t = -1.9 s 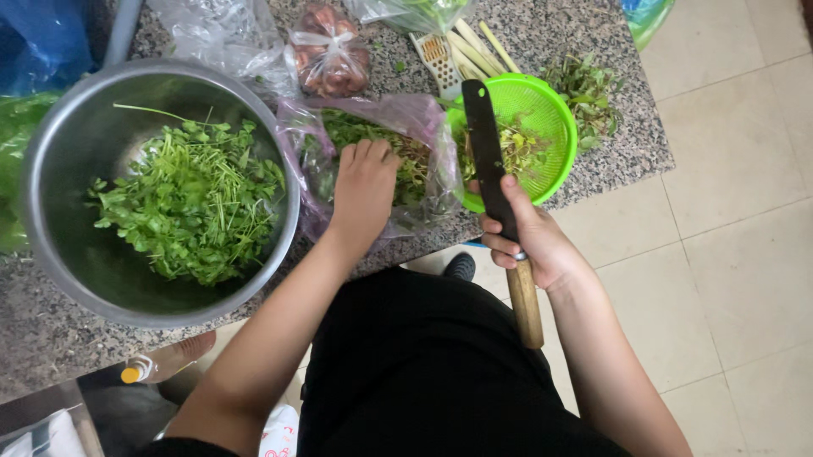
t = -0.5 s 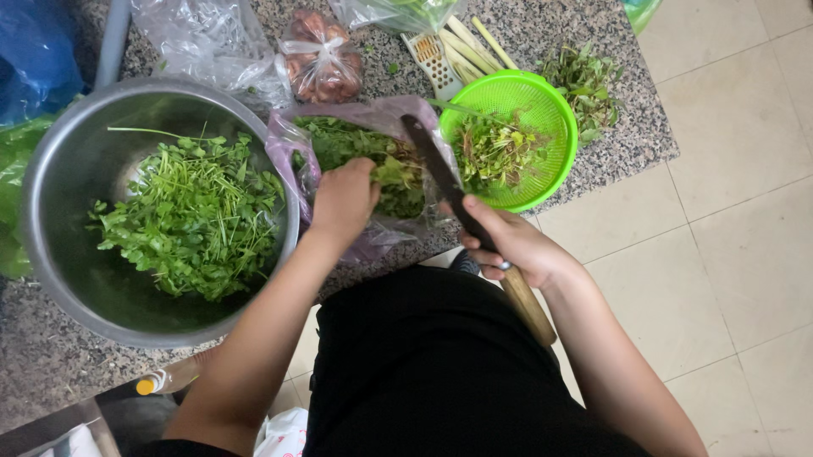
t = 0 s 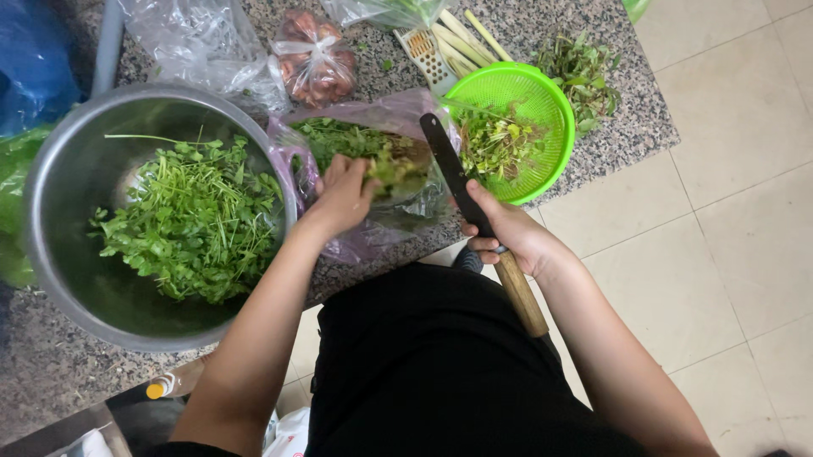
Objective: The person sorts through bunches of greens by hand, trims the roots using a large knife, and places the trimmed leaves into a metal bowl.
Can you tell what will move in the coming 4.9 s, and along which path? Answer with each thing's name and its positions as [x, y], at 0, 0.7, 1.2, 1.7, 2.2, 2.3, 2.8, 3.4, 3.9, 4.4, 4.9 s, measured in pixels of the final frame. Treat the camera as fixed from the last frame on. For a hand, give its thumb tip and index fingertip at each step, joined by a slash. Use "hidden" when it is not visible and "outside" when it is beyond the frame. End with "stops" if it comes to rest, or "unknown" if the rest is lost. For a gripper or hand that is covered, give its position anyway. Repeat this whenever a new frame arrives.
large knife with wooden handle: [481, 225] [499, 236] [490, 243] [464, 246] [458, 249] [462, 249] [468, 230] [460, 227] [490, 233] [589, 183] [559, 197]
bunch of cilantro: [384, 178] [383, 182] [364, 159] [361, 154] [357, 160] [355, 157] [341, 150] [287, 140] [312, 79] [464, 118] [457, 131]
purple plastic bag: [365, 175] [365, 175] [365, 175] [365, 175] [365, 175] [365, 175] [359, 169] [359, 169] [371, 181] [354, 149] [354, 149]
left hand: [371, 189]/[365, 165] [378, 200]/[366, 176] [350, 164]/[344, 150] [343, 159]/[339, 146] [361, 190]/[340, 152] [360, 185]/[349, 155] [350, 174]/[348, 150] [306, 154]/[303, 125] [316, 68]/[322, 27] [487, 117]/[493, 83] [475, 134]/[482, 97]
right hand: [471, 183]/[451, 207] [492, 198]/[464, 216] [473, 215]/[459, 226] [444, 213]/[427, 233] [435, 218]/[416, 241] [442, 217]/[423, 238] [454, 195]/[431, 215] [441, 189]/[422, 210] [480, 194]/[450, 207] [632, 153]/[558, 159] [581, 155]/[548, 183]

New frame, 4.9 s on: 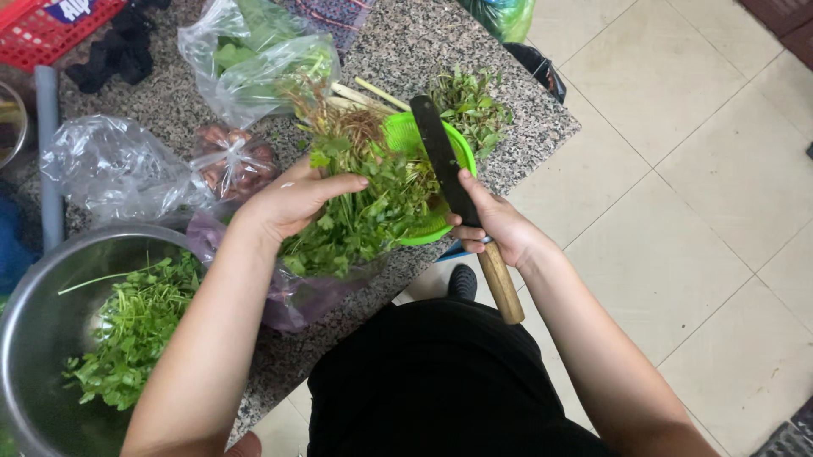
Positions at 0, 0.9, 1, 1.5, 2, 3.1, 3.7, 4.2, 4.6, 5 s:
large knife with wooden handle: [465, 209] [424, 227] [435, 237] [439, 260] [452, 214] [428, 240] [423, 221] [418, 221] [427, 210] [457, 202]
bunch of cilantro: [349, 188] [386, 212] [387, 209] [390, 213] [391, 216] [380, 213] [375, 209] [375, 211] [378, 216] [367, 220]
left hand: [361, 186]/[364, 150] [392, 205]/[408, 193] [386, 203]/[400, 191] [377, 204]/[392, 189] [379, 206]/[393, 196] [392, 208]/[389, 203] [387, 201]/[388, 188] [387, 206]/[384, 199] [383, 210]/[383, 207] [382, 192]/[382, 178]
right hand: [465, 168]/[452, 201] [417, 227]/[410, 187] [427, 220]/[417, 182] [418, 224]/[420, 193] [462, 181]/[447, 210] [414, 217]/[422, 203] [408, 187]/[408, 203] [400, 186]/[406, 200] [418, 180]/[412, 196] [466, 182]/[446, 197]

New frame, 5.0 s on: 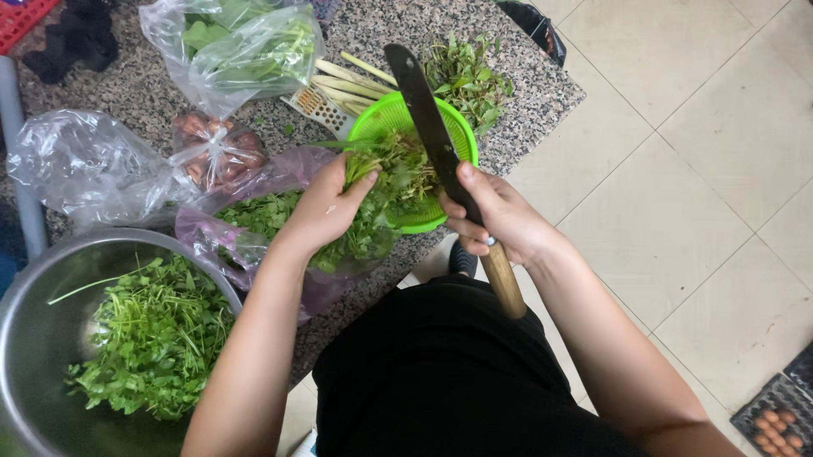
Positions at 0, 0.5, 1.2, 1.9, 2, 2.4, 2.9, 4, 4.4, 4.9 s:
large knife with wooden handle: [455, 184] [427, 217] [463, 165] [421, 160] [425, 156] [457, 150] [484, 161] [458, 162] [472, 150] [414, 174]
bunch of cilantro: [362, 206] [373, 204] [374, 221] [381, 217] [384, 209] [379, 202] [378, 194] [377, 197] [377, 197] [369, 203]
left hand: [376, 175]/[376, 161] [389, 189]/[382, 177] [387, 189]/[396, 178] [408, 217]/[371, 142] [406, 225]/[376, 148] [393, 216]/[349, 141] [386, 208]/[335, 123] [378, 219]/[326, 131] [378, 223]/[325, 134] [363, 228]/[336, 138]
right hand: [464, 163]/[443, 179] [412, 178]/[403, 159] [433, 178]/[431, 148] [384, 186]/[397, 144] [388, 179]/[398, 138] [412, 170]/[430, 157] [461, 160]/[446, 136] [423, 199]/[420, 172] [431, 174]/[433, 147] [389, 215]/[388, 172]

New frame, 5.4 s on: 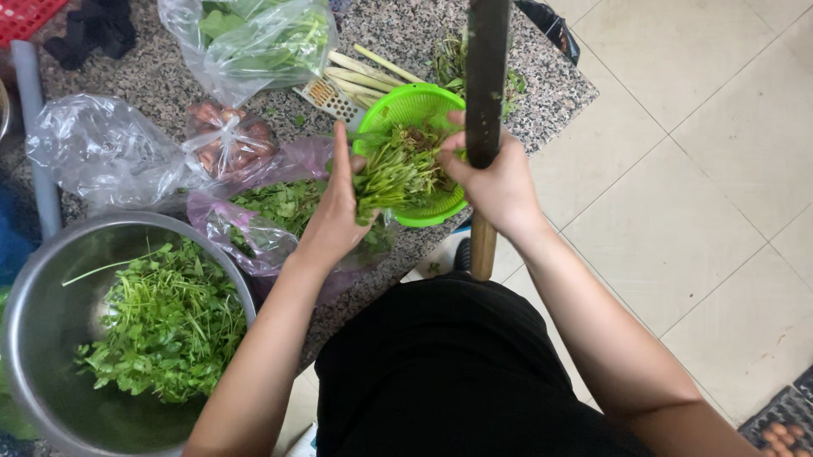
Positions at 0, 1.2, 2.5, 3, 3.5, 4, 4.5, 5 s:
large knife with wooden handle: [483, 140] [464, 162] [400, 183] [427, 200] [428, 194] [392, 223] [401, 219] [441, 180]
bunch of cilantro: [384, 188] [319, 220] [147, 337] [147, 337] hidden hidden hidden hidden
purple plastic bag: [277, 213] [277, 213] [277, 213] [313, 214] [274, 234] stops
small cilantro sprig: hidden hidden hidden hidden [304, 197] [368, 196] [371, 207] [195, 270]
left hand: [383, 207]/[334, 127] [332, 215]/[333, 182] [201, 272]/[204, 252] [324, 258]/[324, 241] [302, 208]/[300, 200] [368, 200]/[364, 195] [381, 207]/[376, 202] [196, 265]/[193, 262]
right hand: [441, 157]/[444, 142] [429, 178]/[431, 156] [375, 203]/[373, 183] [401, 209]/[396, 191] [427, 177]/[416, 210] [379, 219]/[373, 177] [384, 219]/[382, 186] [430, 152]/[427, 166]

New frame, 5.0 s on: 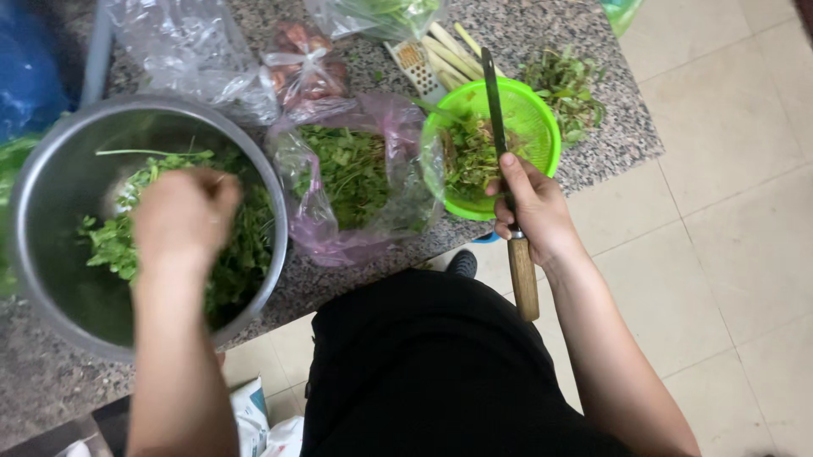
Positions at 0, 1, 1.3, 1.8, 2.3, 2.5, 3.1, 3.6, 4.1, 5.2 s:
large knife with wooden handle: [507, 187] [442, 224] [442, 238] [465, 214] [464, 216] [466, 217] [503, 207] [541, 207] [557, 228] [503, 228]
bunch of cilantro: [343, 171] [343, 171] [343, 171] [353, 171] [350, 172] [351, 172] [302, 151] [365, 135] [391, 165] [369, 166]
left hand: [234, 186]/[227, 182] [337, 194]/[327, 167] [324, 202]/[327, 170] [337, 177]/[345, 150] [331, 207]/[337, 160] [326, 195]/[331, 157] [304, 159]/[298, 106] [373, 147]/[352, 58] [380, 177]/[370, 122] [385, 165]/[380, 130]
right hand: [510, 156]/[495, 169] [428, 195]/[419, 210] [426, 194]/[419, 220] [457, 167]/[450, 195] [453, 171]/[443, 196] [459, 174]/[446, 197] [514, 159]/[471, 178] [567, 161]/[519, 170] [583, 185]/[539, 191] [507, 190]/[482, 199]

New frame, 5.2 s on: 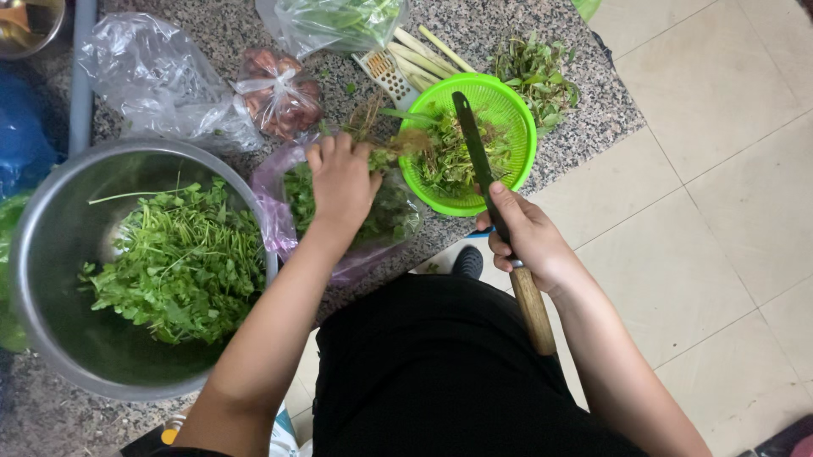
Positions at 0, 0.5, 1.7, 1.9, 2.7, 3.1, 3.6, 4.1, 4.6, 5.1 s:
large knife with wooden handle: [500, 225] [491, 225] [488, 210] [488, 210] [519, 190] [492, 196] [509, 198] [545, 187] [544, 185] [494, 195]
bunch of cilantro: [356, 184] [347, 189] [427, 196] [428, 195] [420, 198] [421, 201] [420, 202] [408, 193] [418, 194] [365, 181]
left hand: [378, 177]/[368, 143] [338, 147]/[351, 139] [452, 186]/[454, 187] [452, 185]/[450, 186] [452, 170]/[452, 164] [462, 182]/[456, 123] [457, 205]/[439, 123] [431, 180]/[417, 110] [445, 195]/[461, 162] [365, 147]/[374, 131]
right hand: [498, 187]/[476, 198] [484, 187]/[463, 199] [487, 204]/[494, 164] [487, 196]/[493, 167] [533, 162]/[508, 192] [508, 192]/[480, 164] [519, 167]/[499, 193] [558, 158]/[536, 175] [558, 158]/[518, 155] [514, 168]/[461, 168]

